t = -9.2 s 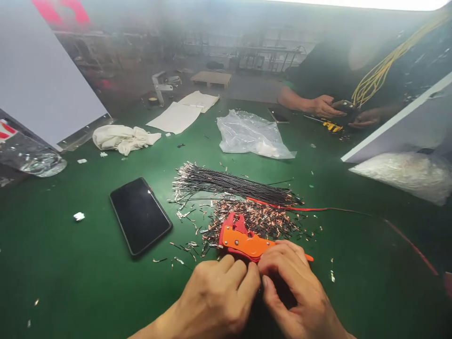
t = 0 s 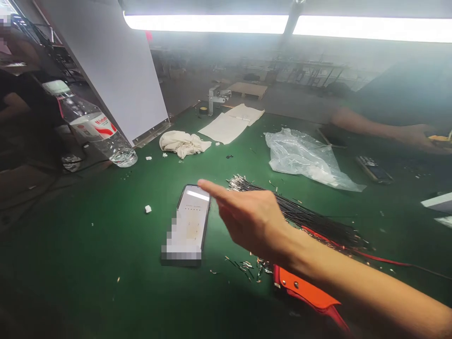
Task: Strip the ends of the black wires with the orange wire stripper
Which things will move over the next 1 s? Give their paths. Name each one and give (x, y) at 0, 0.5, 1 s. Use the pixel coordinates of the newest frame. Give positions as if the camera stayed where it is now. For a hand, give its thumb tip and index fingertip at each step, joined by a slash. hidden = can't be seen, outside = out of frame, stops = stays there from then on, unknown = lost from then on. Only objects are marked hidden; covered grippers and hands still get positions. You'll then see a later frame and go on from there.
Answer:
right hand: (224, 203)/(199, 185) (396, 285)/(391, 281) outside/(373, 308)

